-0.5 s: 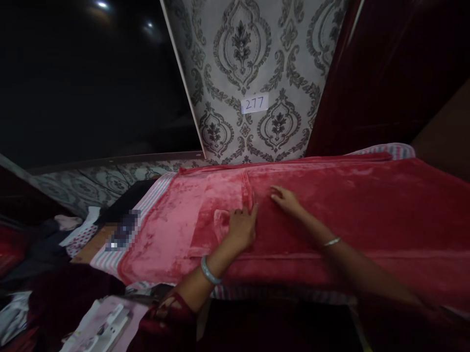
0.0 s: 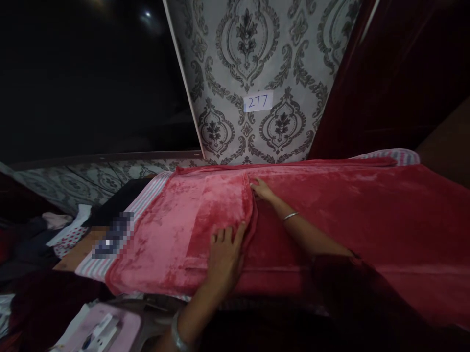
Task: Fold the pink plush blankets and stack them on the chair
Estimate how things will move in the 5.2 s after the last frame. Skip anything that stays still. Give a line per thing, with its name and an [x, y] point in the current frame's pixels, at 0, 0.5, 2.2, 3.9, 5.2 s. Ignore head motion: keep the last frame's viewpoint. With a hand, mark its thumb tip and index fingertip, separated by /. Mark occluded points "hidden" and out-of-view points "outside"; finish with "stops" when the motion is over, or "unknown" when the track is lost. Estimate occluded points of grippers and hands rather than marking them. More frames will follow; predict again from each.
pink plush blanket: [301, 215] [301, 214] [306, 212] [310, 209] [304, 214]
left hand: [239, 248]/[244, 223] [242, 259]/[242, 240] [260, 247]/[267, 238] [301, 255]/[296, 252] [238, 187]/[230, 180]

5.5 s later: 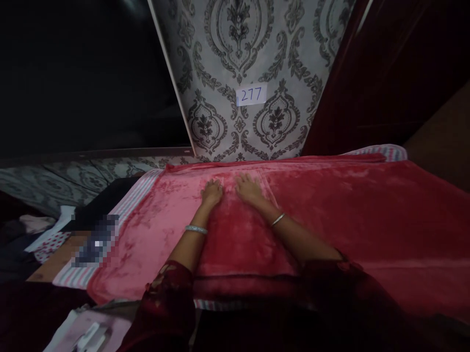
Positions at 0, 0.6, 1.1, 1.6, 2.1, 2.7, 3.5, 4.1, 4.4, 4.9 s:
left hand: [220, 186]/[219, 181] [230, 197]/[224, 188] [233, 213]/[231, 202] [234, 236]/[235, 219] [218, 213]/[217, 201] [214, 179]/[211, 174] [226, 183]/[225, 176] [232, 184]/[232, 177] [240, 204]/[237, 194] [240, 201]/[238, 192]
right hand: [236, 185]/[233, 177] [254, 196]/[260, 187] [257, 208]/[259, 193] [266, 239]/[269, 219] [270, 193]/[272, 180] [266, 182]/[261, 176] [243, 181]/[250, 173] [247, 188]/[247, 177] [242, 204]/[243, 192] [270, 205]/[272, 194]

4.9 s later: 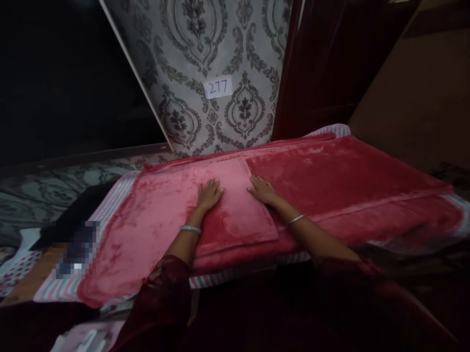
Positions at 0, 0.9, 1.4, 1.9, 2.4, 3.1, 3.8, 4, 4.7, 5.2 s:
pink plush blanket: [272, 191] [271, 192] [262, 194] [258, 197] [229, 193] [219, 211] [231, 208] [232, 210] [229, 210] [232, 203]
left hand: [221, 189]/[218, 181] [227, 222]/[226, 208] [185, 233]/[178, 225] [197, 244]/[187, 224] [159, 237]/[172, 229] [107, 271]/[111, 260] [164, 185]/[162, 179] [165, 187]/[161, 182] [168, 188]/[164, 182] [163, 184]/[162, 179]
right hand: [248, 188]/[249, 178] [264, 212]/[260, 199] [208, 183]/[192, 180] [194, 181]/[192, 182] [176, 139]/[171, 138] [159, 185]/[147, 177] [195, 179]/[194, 169] [200, 180]/[198, 174] [182, 188]/[192, 177] [179, 197]/[185, 183]

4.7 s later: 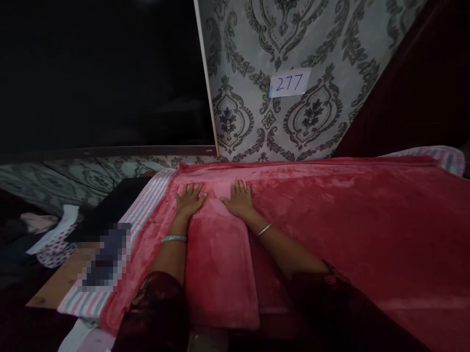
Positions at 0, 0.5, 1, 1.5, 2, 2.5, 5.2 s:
pink plush blanket: [275, 235] [287, 230] [290, 234] [299, 230] [312, 232] [300, 217] [282, 213]
left hand: [205, 193]/[200, 184] [203, 190]/[201, 182] [210, 213]/[208, 200] [218, 221]/[215, 205] [219, 216]/[214, 204] [251, 200]/[243, 188] [249, 177]/[242, 173]
right hand: [221, 197]/[232, 184] [223, 211]/[229, 193] [235, 236]/[241, 213] [212, 296]/[213, 253] [269, 257]/[262, 229] outside unknown

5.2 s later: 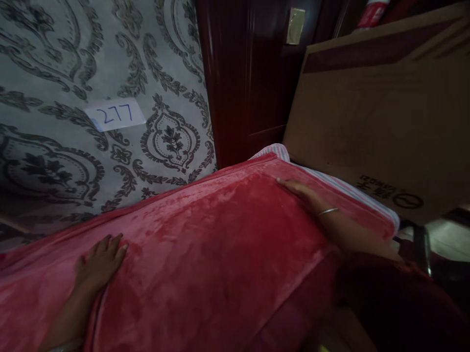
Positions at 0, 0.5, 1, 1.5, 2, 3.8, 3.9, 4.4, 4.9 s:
pink plush blanket: [187, 259] [190, 263] [200, 267] [202, 261] [201, 260] [185, 304] [179, 312] [173, 301] [173, 301]
left hand: [120, 243]/[119, 236] [124, 238]/[117, 232] [194, 306]/[198, 271] [194, 305]/[197, 271] [196, 304]/[199, 272] outside/[102, 325] outside/[90, 332] outside outside

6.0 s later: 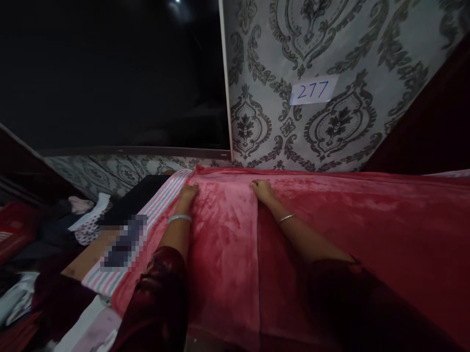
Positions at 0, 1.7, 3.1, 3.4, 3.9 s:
pink plush blanket: [290, 244] [300, 244] [301, 239] [317, 246] [317, 227]
right hand: [252, 184]/[251, 185] [226, 213]/[236, 194] [315, 248]/[307, 224] outside outside

